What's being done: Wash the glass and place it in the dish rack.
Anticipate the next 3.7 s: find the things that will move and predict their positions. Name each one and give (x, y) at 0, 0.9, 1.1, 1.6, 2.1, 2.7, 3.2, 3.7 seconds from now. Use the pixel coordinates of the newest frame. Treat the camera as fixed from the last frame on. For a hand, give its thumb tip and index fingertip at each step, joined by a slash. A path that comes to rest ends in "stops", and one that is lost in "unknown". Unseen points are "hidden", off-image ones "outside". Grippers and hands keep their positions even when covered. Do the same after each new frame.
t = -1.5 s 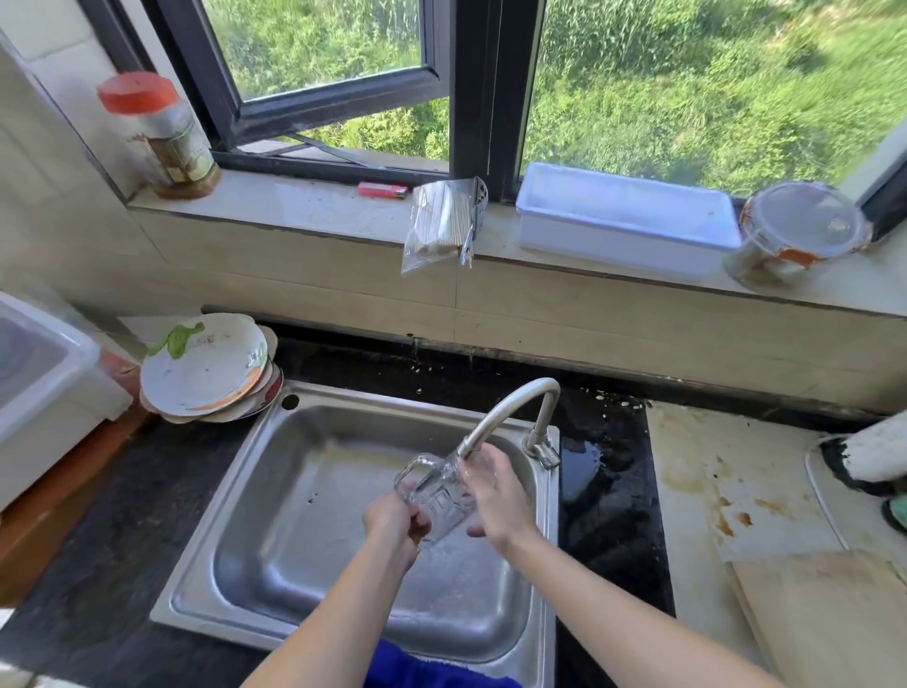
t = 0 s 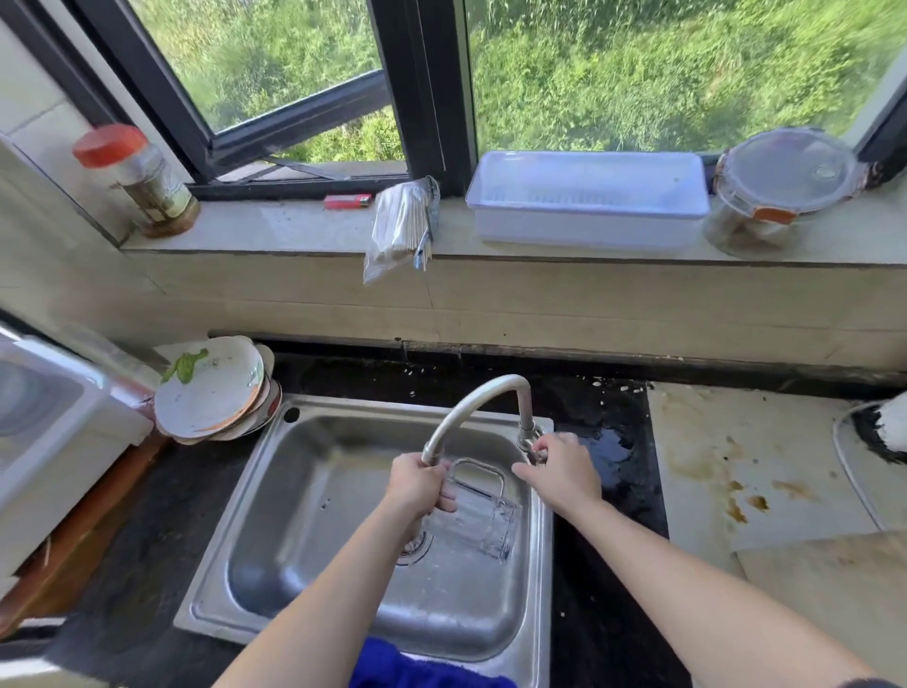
clear glass mug: (472, 516) (470, 547) (451, 585) (395, 613) outside hidden hidden hidden
left hand: (437, 470)/(445, 472) (437, 509)/(439, 501) (431, 531)/(436, 519) (409, 510)/(415, 518) outside unknown
right hand: (517, 463)/(531, 451) (506, 501)/(468, 484) (480, 558)/(482, 549) (435, 622)/(451, 643) outside unknown

